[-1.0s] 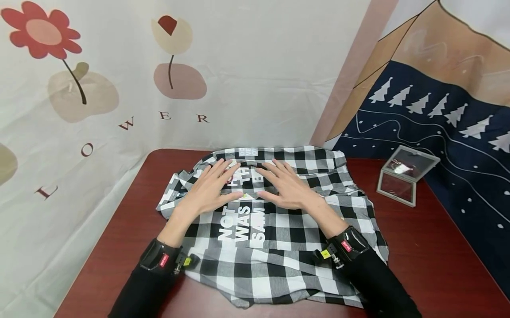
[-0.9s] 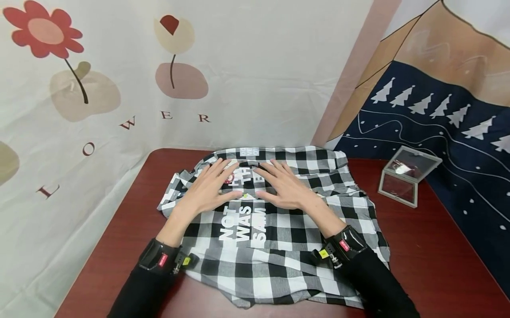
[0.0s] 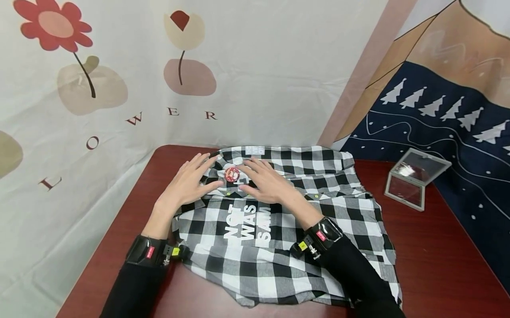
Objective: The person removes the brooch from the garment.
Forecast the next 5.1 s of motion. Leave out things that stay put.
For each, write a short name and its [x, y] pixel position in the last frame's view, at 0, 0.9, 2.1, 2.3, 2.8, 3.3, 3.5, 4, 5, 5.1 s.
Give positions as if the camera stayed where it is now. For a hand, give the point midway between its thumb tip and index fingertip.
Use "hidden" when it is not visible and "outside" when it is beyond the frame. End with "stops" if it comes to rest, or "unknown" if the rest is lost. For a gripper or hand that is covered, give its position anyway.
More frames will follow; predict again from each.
left hand: [218, 170] [221, 173] [225, 173] [227, 170] [228, 170] [229, 173] [230, 173] [230, 171] stops
right hand: [239, 177] [229, 179] [229, 176] [229, 175] [229, 173] [230, 173] [231, 172] [231, 171] stops

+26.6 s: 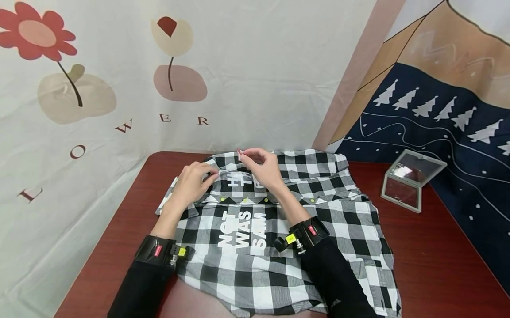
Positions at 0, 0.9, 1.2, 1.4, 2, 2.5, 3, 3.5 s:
round red and white brooch: [241, 155] [262, 157] [270, 160] [275, 162] [290, 163] [289, 166] [289, 173] [288, 175]
left hand: [219, 175] [236, 184] [238, 186] [239, 189] [251, 170] [278, 160] [283, 168] [284, 171]
right hand: [242, 155] [264, 160] [273, 163] [278, 164] [294, 164] [292, 165] [292, 170] [290, 172]

